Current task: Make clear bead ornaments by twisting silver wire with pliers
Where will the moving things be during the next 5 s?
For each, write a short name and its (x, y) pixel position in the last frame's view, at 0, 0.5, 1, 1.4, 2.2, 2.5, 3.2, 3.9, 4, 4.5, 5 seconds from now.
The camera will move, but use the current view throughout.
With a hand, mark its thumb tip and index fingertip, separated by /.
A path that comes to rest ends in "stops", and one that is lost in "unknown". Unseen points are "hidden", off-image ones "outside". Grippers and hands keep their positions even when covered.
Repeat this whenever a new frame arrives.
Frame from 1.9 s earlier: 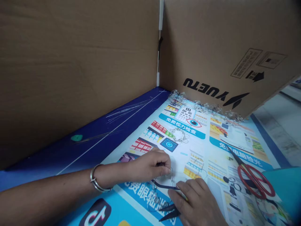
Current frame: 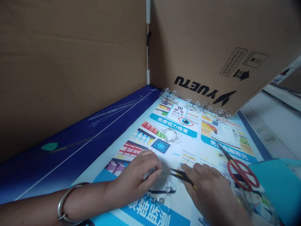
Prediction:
yellow-handled pliers: (186, 178) (182, 177) (188, 172) (188, 172) (189, 172) (188, 173) (188, 174) (190, 178) stops
clear bead and wire ornament: (159, 188) (159, 185) (170, 180) (171, 180) (174, 182) (171, 181) (171, 182) (171, 183) stops
left hand: (160, 169)/(159, 176) (161, 168)/(164, 172) (171, 162)/(173, 165) (172, 161)/(174, 165) (171, 164)/(176, 170) (171, 165)/(176, 170) (171, 165)/(174, 170) (169, 168)/(176, 172) (169, 169)/(176, 173) (169, 169)/(176, 173) (169, 169)/(174, 175)
right hand: (189, 180)/(182, 167) (185, 177)/(182, 179) (191, 175)/(188, 177) (191, 174)/(188, 176) (189, 177)/(188, 178) (188, 176)/(186, 178) (188, 178)/(185, 175) (190, 180)/(187, 180) (190, 180)/(187, 181) (188, 180)/(186, 181) (188, 181)/(187, 182)

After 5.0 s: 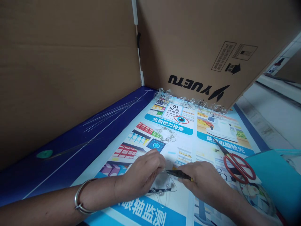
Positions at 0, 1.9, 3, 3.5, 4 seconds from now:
yellow-handled pliers: (183, 175) hidden hidden hidden (198, 148)
clear bead and wire ornament: (161, 181) (158, 173) stops
left hand: (160, 167)/(165, 172) (159, 159)/(160, 161) (159, 160)/(160, 163) (159, 158)/(160, 161) (160, 157)/(160, 160)

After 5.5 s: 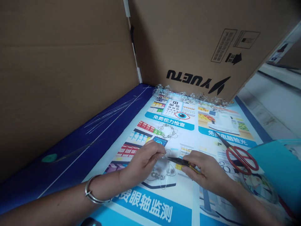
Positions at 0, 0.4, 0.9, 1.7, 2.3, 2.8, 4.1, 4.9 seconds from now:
yellow-handled pliers: (186, 163) (186, 164) (185, 165) (188, 165) (187, 166) (196, 160) (210, 159) (207, 156)
left hand: (160, 153)/(165, 156) (161, 154)/(165, 157) (161, 155)/(165, 158) (162, 156)/(165, 159) (163, 157)/(166, 162) (163, 157)/(165, 161) (167, 154)/(166, 157) (166, 155)/(165, 158)
right hand: (185, 168)/(182, 163) (185, 170)/(182, 165) (185, 170)/(184, 168) (189, 170)/(187, 166) (188, 170)/(187, 168) (198, 165)/(197, 161) (207, 160)/(215, 165) (204, 159)/(208, 159)

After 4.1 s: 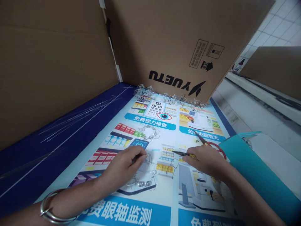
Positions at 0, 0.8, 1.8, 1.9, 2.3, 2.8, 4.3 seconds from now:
yellow-handled pliers: (187, 155) (185, 153) (185, 156) (185, 156) (186, 156) (186, 156) (179, 154)
clear bead and wire ornament: (142, 174) (142, 174) (151, 182) (152, 182) (150, 184) stops
left hand: (145, 156)/(145, 159) (144, 156)/(144, 160) (157, 163)/(165, 162) (158, 163)/(166, 160) (152, 166)/(167, 162) (152, 167)/(166, 163) (152, 166)/(159, 166)
right hand: (185, 156)/(191, 160) (182, 155)/(186, 156) (182, 155)/(193, 164) (182, 155)/(193, 164) (183, 155)/(193, 163) (183, 155)/(192, 162) (177, 153)/(187, 161)

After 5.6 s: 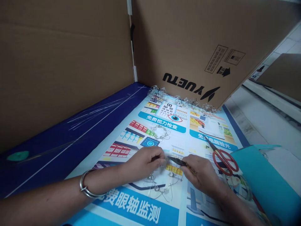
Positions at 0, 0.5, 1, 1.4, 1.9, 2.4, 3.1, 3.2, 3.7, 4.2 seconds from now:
yellow-handled pliers: (183, 164) (181, 166) (181, 167) (181, 166) (179, 168) (181, 164) (189, 161) (190, 161) (179, 169) (180, 172)
left hand: (163, 159)/(162, 163) (162, 158)/(161, 163) (162, 159)/(161, 164) (161, 159)/(161, 164) (161, 159)/(161, 163) (162, 160)/(167, 159) (160, 157)/(161, 162) (160, 157)/(161, 161) (162, 159)/(162, 163) (164, 159)/(163, 163)
right hand: (182, 167)/(184, 168) (180, 169)/(183, 168) (179, 171)/(181, 168) (179, 171)/(182, 168) (177, 172)/(181, 169) (180, 168)/(181, 167) (189, 165)/(189, 161) (190, 166)/(189, 162) (180, 174)/(183, 174) (181, 176)/(183, 175)

